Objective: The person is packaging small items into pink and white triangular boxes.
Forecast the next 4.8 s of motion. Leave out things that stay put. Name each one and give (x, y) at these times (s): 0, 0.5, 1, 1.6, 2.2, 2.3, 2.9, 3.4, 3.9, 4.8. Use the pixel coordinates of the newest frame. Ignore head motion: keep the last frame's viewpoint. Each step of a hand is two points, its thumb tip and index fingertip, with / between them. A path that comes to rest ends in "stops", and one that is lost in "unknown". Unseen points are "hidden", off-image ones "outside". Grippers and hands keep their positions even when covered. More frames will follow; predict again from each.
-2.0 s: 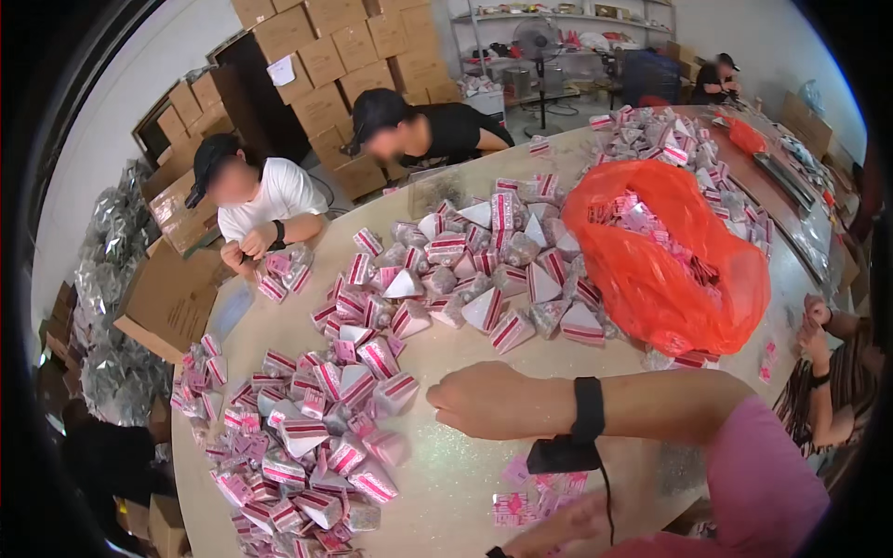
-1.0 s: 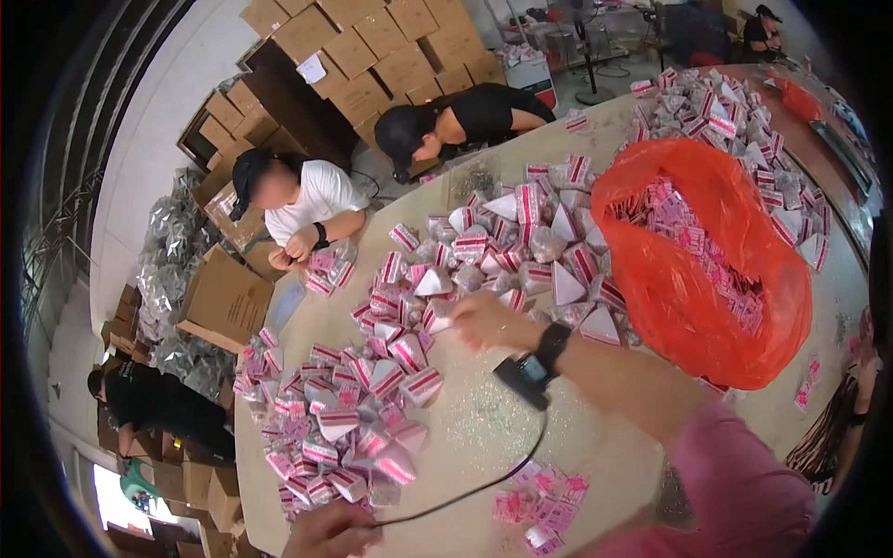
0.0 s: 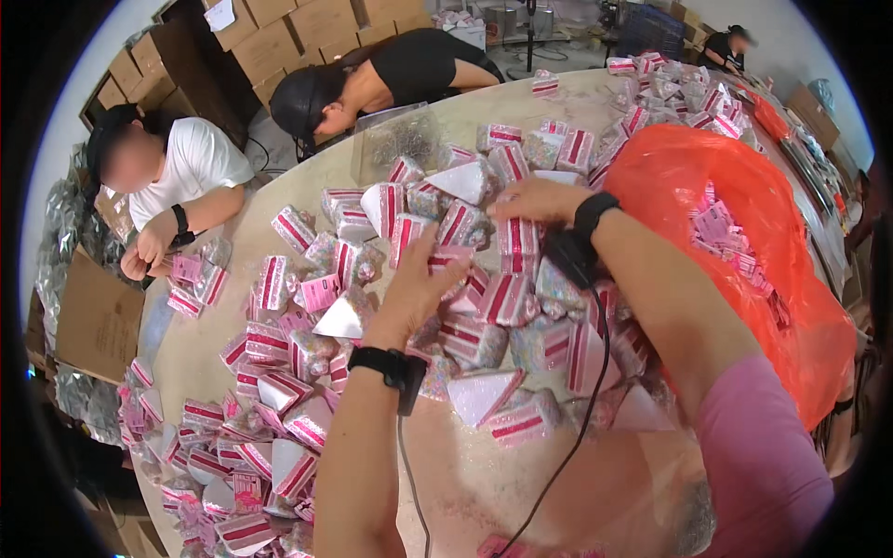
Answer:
bunch of cake-slice ornaments: (519, 318) (547, 448) (534, 461) (527, 443) (533, 448) (533, 448) (533, 448) (533, 448) (533, 448) (522, 460)
left hand: (465, 264)/(434, 229) (489, 416)/(462, 361) (438, 267)/(403, 227) (469, 321)/(448, 291) (471, 319)/(440, 282) (474, 320)/(442, 285) (476, 333)/(446, 297) (468, 322)/(437, 291) (451, 280)/(420, 259) (472, 365)/(448, 329)
right hand: (490, 217)/(503, 214) (490, 367)/(500, 332) (449, 183)/(450, 144) (482, 316)/(481, 307) (555, 244)/(576, 225) (553, 265)/(575, 249) (611, 280)/(611, 275) (560, 240)/(567, 232) (541, 171)/(553, 152) (533, 341)/(524, 309)

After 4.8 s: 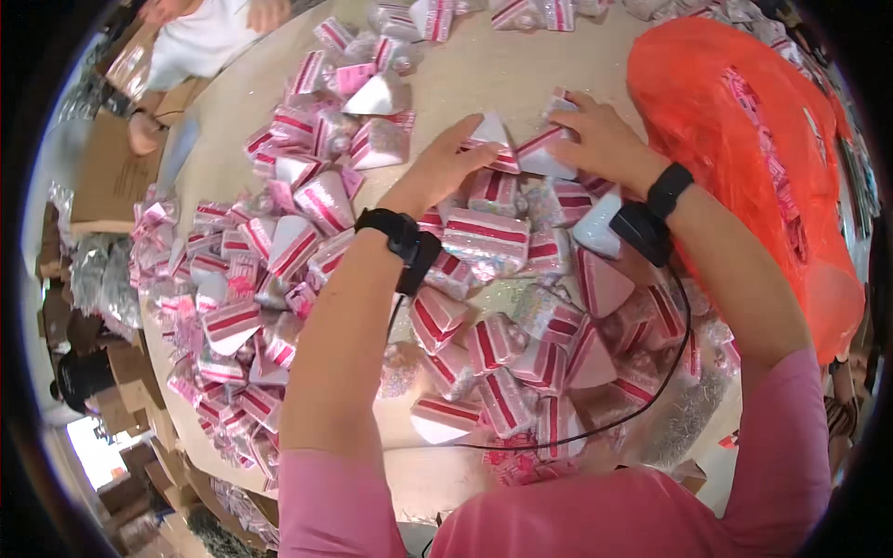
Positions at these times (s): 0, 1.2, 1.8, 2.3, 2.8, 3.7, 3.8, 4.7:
bunch of cake-slice ornaments: (523, 286) (537, 334) (515, 357) (520, 354) (551, 371) stops
small pile of pink tags: (523, 463) (523, 463) (523, 463) (523, 463) (523, 463) (523, 463) (523, 463) (567, 437)
left hand: (494, 153)/(475, 127) (431, 314)/(403, 291) (411, 380)/(379, 340) (398, 449)/(370, 408) (396, 448)/(373, 409) (396, 454)/(368, 420) (419, 472)/(387, 436) (534, 485)/(559, 473)
right hand: (556, 148)/(552, 122) (539, 191)/(527, 152) (514, 254)/(494, 190) (599, 251)/(606, 204) (724, 338)/(740, 329) (712, 425)/(717, 420) (713, 429)/(716, 424) (681, 444)/(686, 440)

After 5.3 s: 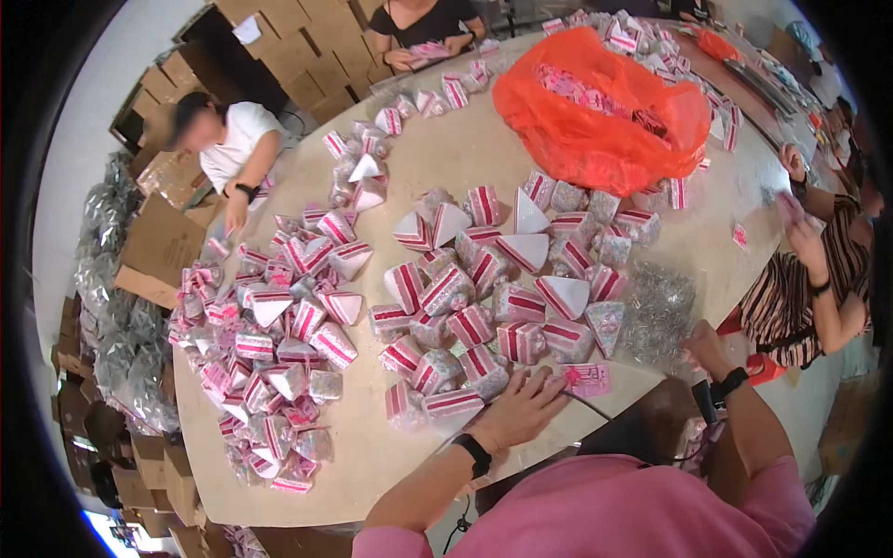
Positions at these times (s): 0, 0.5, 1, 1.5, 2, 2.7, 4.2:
pink and white cake-slice ornament: (452, 406) (452, 406) (452, 406) (452, 406) (452, 406) (465, 423) (435, 441)
small pile of pink tags: (575, 379) (542, 382) (524, 381) stops
left hand: (548, 416)/(564, 395) (515, 410)/(533, 389) (525, 506)/(537, 491) (510, 453)/(512, 446) (511, 444)/(510, 435) (515, 440)/(513, 432) (400, 459)/(443, 426)
right hand: (684, 342)/(696, 336) (682, 325)/(691, 331) (684, 328)/(688, 333) (707, 341)/(704, 336) (642, 345)/(640, 337) (661, 299)/(666, 302) (545, 416)/(545, 413)

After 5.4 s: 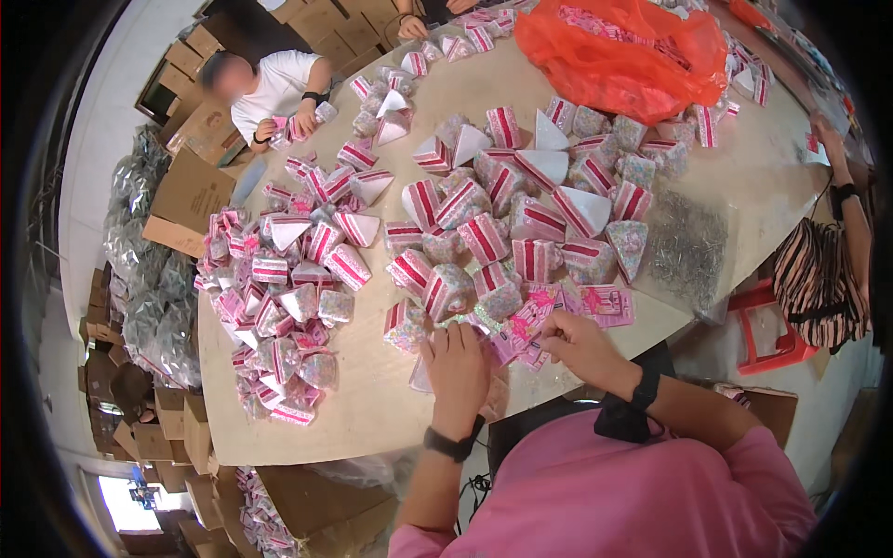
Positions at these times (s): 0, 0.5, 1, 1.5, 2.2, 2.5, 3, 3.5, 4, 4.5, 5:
pink and white cake-slice ornament: (424, 372) (430, 363) (437, 353) (437, 353) (437, 353) (437, 353) (437, 353) (437, 353) (461, 342) (436, 358) (461, 371)
pink paper tag: hidden (469, 341) (515, 356) (538, 365) (552, 381) (579, 391) (522, 366) hidden hidden hidden hidden
left hand: (482, 351)/(467, 327) (475, 350)/(454, 324) (520, 373)/(501, 346) (521, 353)/(512, 349) (528, 382)/(531, 330) (521, 397)/(515, 385) (526, 378)/(530, 391) (447, 353)/(424, 358) (465, 352)/(429, 342) (449, 384)/(415, 353) (440, 400)/(420, 353)
right hand: (545, 342)/(545, 338) (546, 333)/(547, 330) (522, 330)/(523, 330) (522, 333)/(523, 334) (523, 368)/(523, 373) (532, 382)/(533, 385) (533, 388)/(532, 376) (528, 374)/(525, 372) (525, 380)/(522, 376) (511, 364)/(504, 360) (483, 375)/(473, 371)

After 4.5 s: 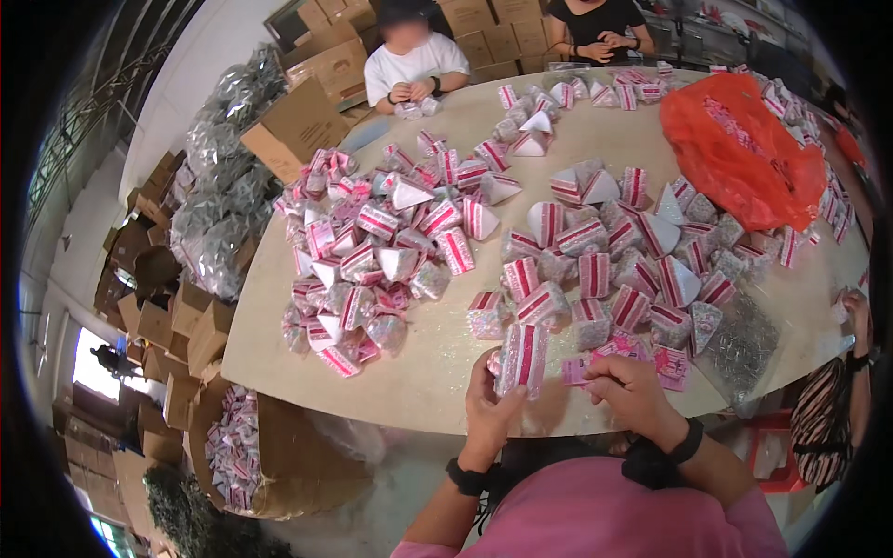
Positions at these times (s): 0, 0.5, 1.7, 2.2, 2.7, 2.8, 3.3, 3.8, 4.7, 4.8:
pink and white cake-slice ornament: (520, 360) (549, 377) (480, 339) (480, 339) (486, 339) (486, 337) (487, 339) (486, 339) (497, 344) (498, 345)
left hand: (524, 387)/(501, 349) (525, 395)/(514, 349) (505, 369)/(452, 337) (510, 367)/(454, 336) (514, 367)/(457, 336) (514, 367)/(456, 335) (516, 369)/(458, 337) (506, 369)/(457, 340) (524, 373)/(469, 338) (525, 374)/(470, 339)
right hand: (591, 385)/(585, 381) (574, 385)/(564, 379) (522, 379)/(514, 369) (523, 374)/(522, 366) (529, 374)/(526, 366) (529, 375)/(526, 366) (529, 377)/(530, 369) (533, 375)/(535, 369) stops

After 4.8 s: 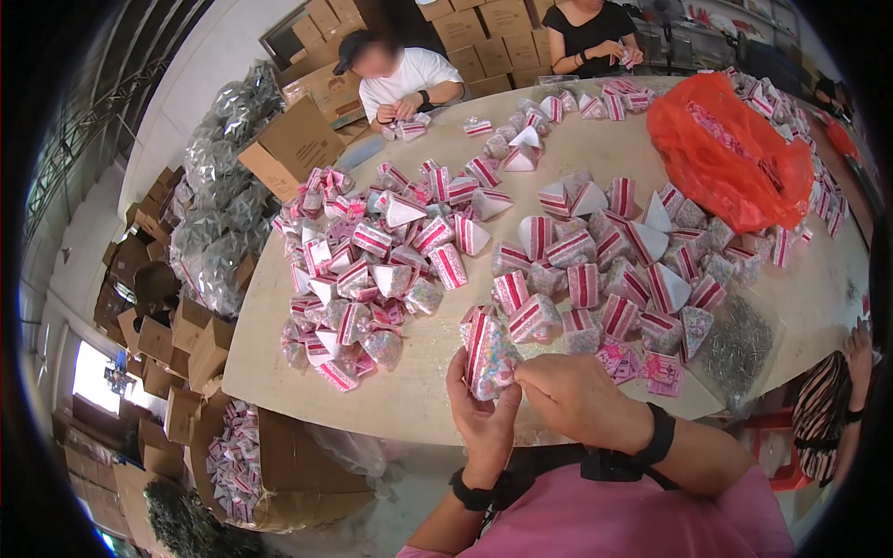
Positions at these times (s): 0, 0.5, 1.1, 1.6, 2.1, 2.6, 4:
pink and white cake-slice ornament: (490, 356) (491, 355) (487, 356) (493, 355) (493, 357) (508, 357) (502, 359)
left hand: (516, 383)/(463, 350) (518, 382)/(462, 350) (511, 379)/(457, 355) (515, 380)/(466, 349) (516, 383)/(470, 353) (528, 383)/(486, 355) (524, 387)/(473, 350)
right hand: (528, 387)/(529, 383) (531, 389)/(533, 381) (532, 391)/(529, 380) (539, 388)/(531, 376) (538, 392)/(536, 384) (545, 388)/(547, 378) (553, 377)/(543, 387)

